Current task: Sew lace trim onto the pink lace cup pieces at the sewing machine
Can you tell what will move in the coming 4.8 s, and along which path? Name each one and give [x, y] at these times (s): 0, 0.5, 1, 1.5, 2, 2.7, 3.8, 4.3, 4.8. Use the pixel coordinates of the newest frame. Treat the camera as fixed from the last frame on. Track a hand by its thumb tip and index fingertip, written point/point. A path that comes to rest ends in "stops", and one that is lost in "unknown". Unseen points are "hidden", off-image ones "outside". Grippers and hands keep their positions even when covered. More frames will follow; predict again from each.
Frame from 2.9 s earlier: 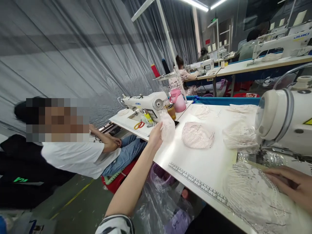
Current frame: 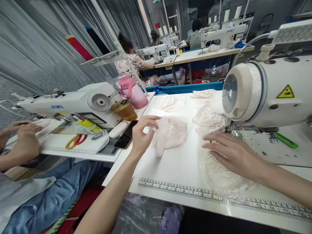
pale pink fabric cup piece: [165, 133] [95, 141] [102, 123] [170, 131] [165, 133] [166, 134] [165, 133] [166, 130] [166, 130]
sheer patterned lace cup piece: hidden [163, 133] [149, 193] [174, 190] [174, 191] [174, 191] [174, 191] [182, 192] [162, 166]
left hand: [153, 129]/[158, 130] [78, 127]/[73, 130] [94, 108]/[99, 106] [171, 121]/[177, 114] [152, 117]/[153, 122] [165, 129]/[165, 120] [157, 120]/[161, 117] [176, 192]/[180, 170] [187, 167]/[198, 160]
right hand: [214, 150]/[202, 147] [173, 135]/[166, 130] [166, 180]/[152, 172] [194, 172]/[184, 164] [177, 132]/[168, 131] [168, 139]/[168, 122] [167, 136]/[168, 120] [210, 161]/[197, 155] [241, 152]/[228, 150]

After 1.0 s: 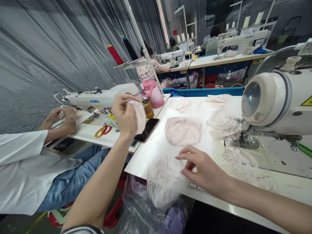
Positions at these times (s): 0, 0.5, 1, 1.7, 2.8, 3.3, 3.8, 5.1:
pink lace cup with lace trim: [245, 170] [245, 170] [245, 170] [245, 170] [245, 170] [245, 170] [241, 175] [240, 165]
pale pink fabric cup piece: [138, 116] [187, 129] [182, 130] [181, 132] [180, 132] [181, 129] stops
sheer patterned lace cup piece: [166, 182] [187, 184] [187, 185] [187, 185] [187, 185] [195, 187] [178, 160] [180, 154]
left hand: [133, 103]/[137, 101] [189, 120]/[194, 114] [171, 115]/[171, 120] [180, 128]/[181, 119] [174, 119]/[178, 116] [191, 184]/[195, 165] [204, 161]/[214, 157] [240, 156]/[248, 143]
right hand: [184, 170]/[173, 162] [209, 169]/[199, 160] [194, 130]/[185, 130] [183, 137]/[184, 121] [183, 134]/[183, 120] [225, 160]/[212, 153] [258, 156]/[244, 153] [258, 142]/[246, 132]

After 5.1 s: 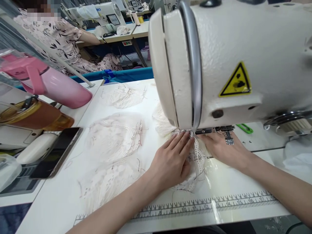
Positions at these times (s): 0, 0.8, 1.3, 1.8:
right hand: [202, 139]/[190, 129] [200, 142]/[189, 130] [208, 136]/[189, 131] [213, 139]/[196, 135]

